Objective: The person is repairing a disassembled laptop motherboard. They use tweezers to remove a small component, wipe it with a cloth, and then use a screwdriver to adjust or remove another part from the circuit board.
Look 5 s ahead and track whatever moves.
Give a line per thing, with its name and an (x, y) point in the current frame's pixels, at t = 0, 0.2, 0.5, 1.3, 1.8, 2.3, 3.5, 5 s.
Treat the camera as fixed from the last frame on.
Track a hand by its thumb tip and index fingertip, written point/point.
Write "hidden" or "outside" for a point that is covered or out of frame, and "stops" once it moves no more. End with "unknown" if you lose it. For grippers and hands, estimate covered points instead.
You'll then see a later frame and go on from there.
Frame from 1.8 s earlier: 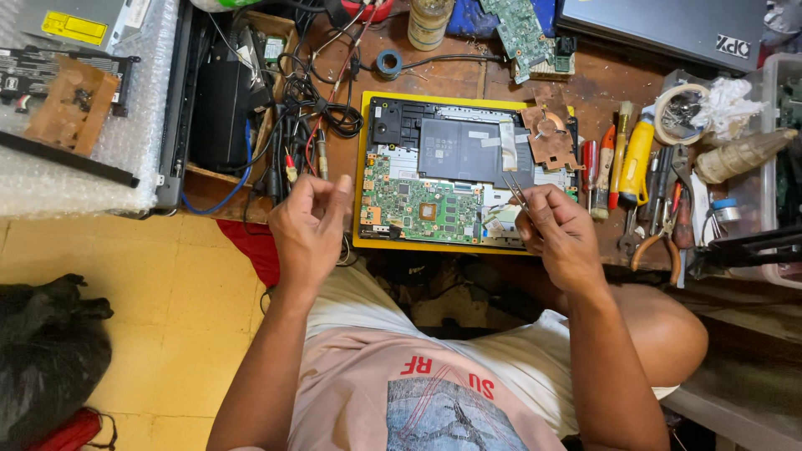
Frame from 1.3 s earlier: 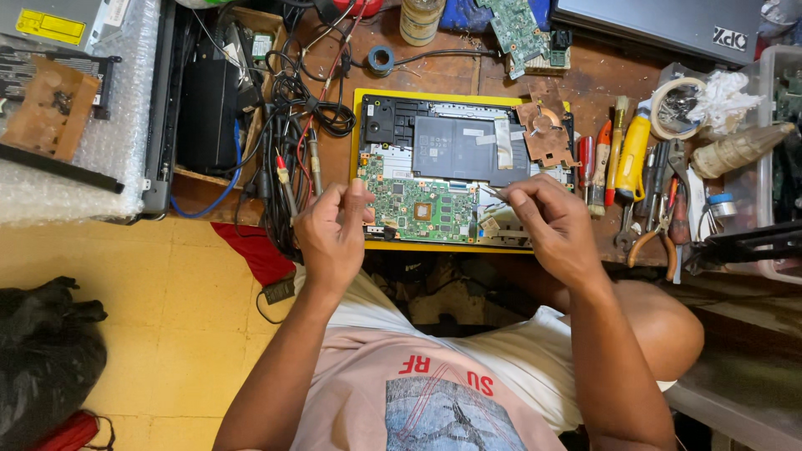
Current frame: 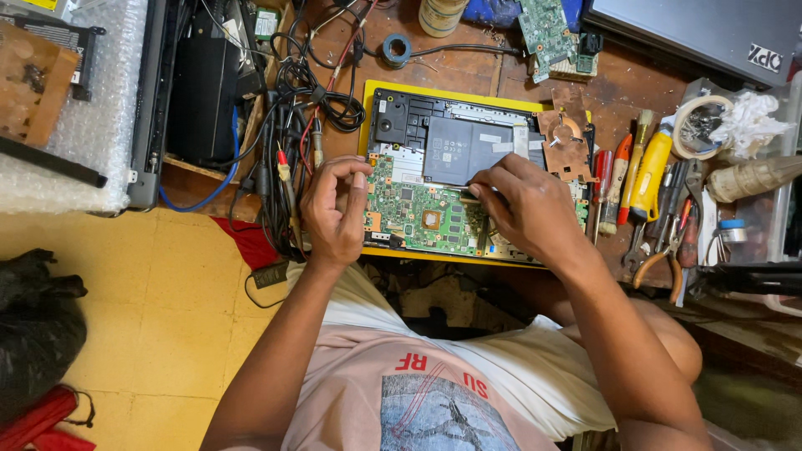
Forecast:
metal tweezers: (471, 189) (469, 191) (471, 190) (506, 196) (526, 194) (515, 201) (501, 196) (500, 200)
left hand: (357, 177)/(368, 175) (355, 178)/(367, 174) (356, 178)/(367, 176) (357, 180)/(370, 178) (357, 179)/(370, 175) (358, 180)/(369, 177) (356, 182)/(368, 177) (460, 224)/(467, 221)
right hand: (475, 188)/(475, 188) (478, 189)/(477, 189) (478, 186)/(479, 187) (512, 194)/(513, 192) (535, 192)/(527, 190) (522, 199)/(516, 192) (507, 195)/(502, 193) (491, 204)/(491, 199)

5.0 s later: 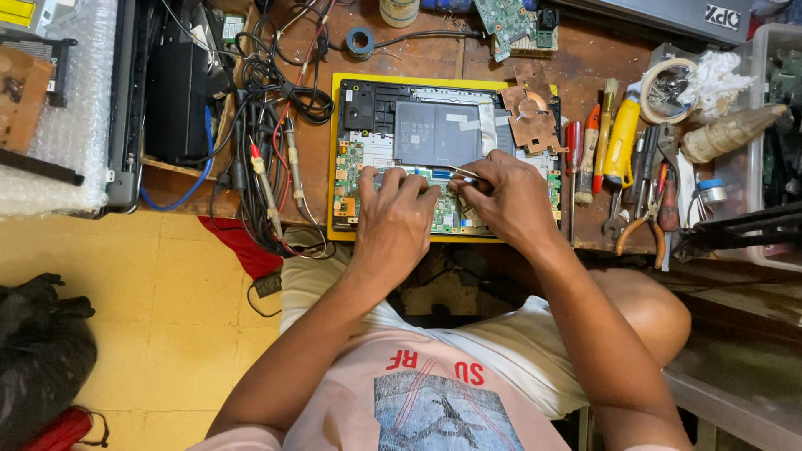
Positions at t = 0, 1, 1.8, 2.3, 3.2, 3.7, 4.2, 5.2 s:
left hand: (431, 202)/(438, 198) (430, 179)/(438, 180) (420, 200)/(432, 181) (423, 175)/(433, 175) (429, 173)/(435, 175) stops

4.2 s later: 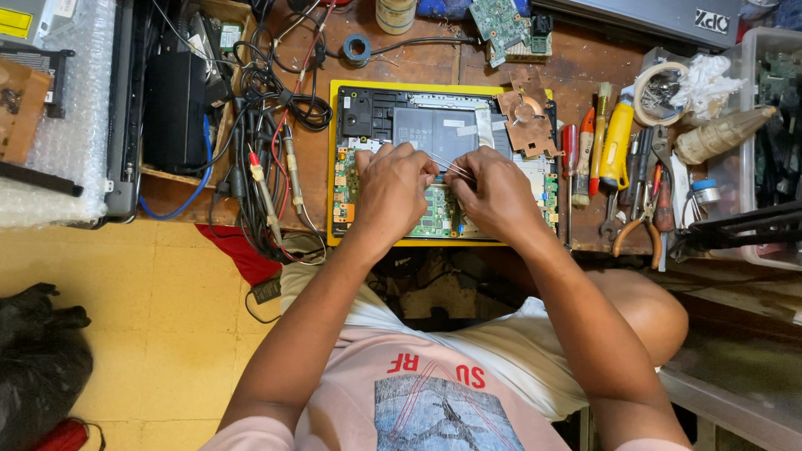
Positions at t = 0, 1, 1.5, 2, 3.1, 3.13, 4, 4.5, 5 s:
metal tweezers: (456, 169) (460, 171) (460, 173) (460, 174) (489, 173) (488, 174) (480, 170) stops
left hand: (428, 178)/(433, 177) (428, 181)/(433, 181) (430, 183)/(433, 181) (431, 181)/(433, 182) (437, 175)/(438, 177) (438, 176)/(437, 179) (438, 197)/(456, 185) (441, 209)/(457, 192) (439, 212)/(456, 193)
right hand: (459, 180)/(451, 178) (462, 178)/(452, 178) (454, 180)/(448, 177) (453, 179)/(450, 175) (475, 183)/(474, 177) (476, 183)/(473, 178) (472, 180)/(467, 175) stops

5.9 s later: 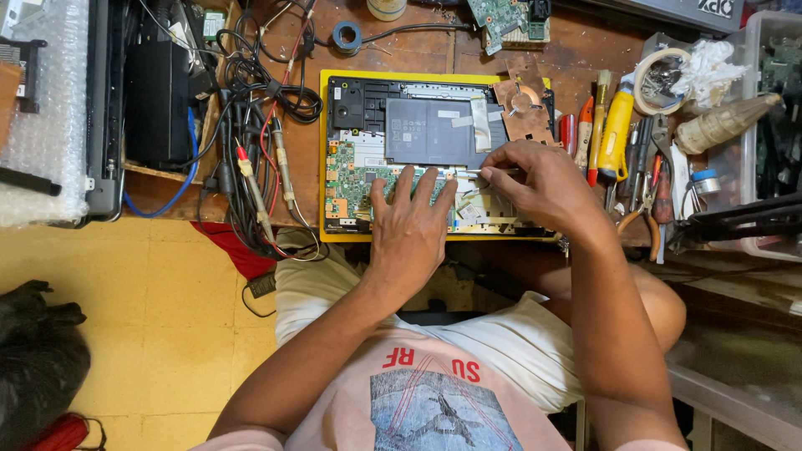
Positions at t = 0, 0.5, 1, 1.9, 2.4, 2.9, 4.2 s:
left hand: (437, 214)/(455, 190) (437, 212)/(456, 187) (437, 213)/(455, 186) (436, 204)/(450, 176) (434, 194)/(455, 178) stops

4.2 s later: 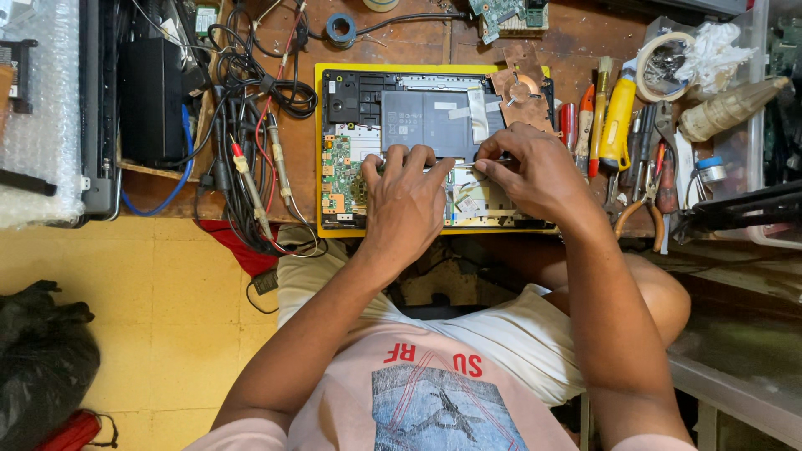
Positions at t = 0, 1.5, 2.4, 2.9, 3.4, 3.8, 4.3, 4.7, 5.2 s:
left hand: (432, 183)/(452, 170) (430, 177)/(452, 171) (431, 163)/(451, 169) stops

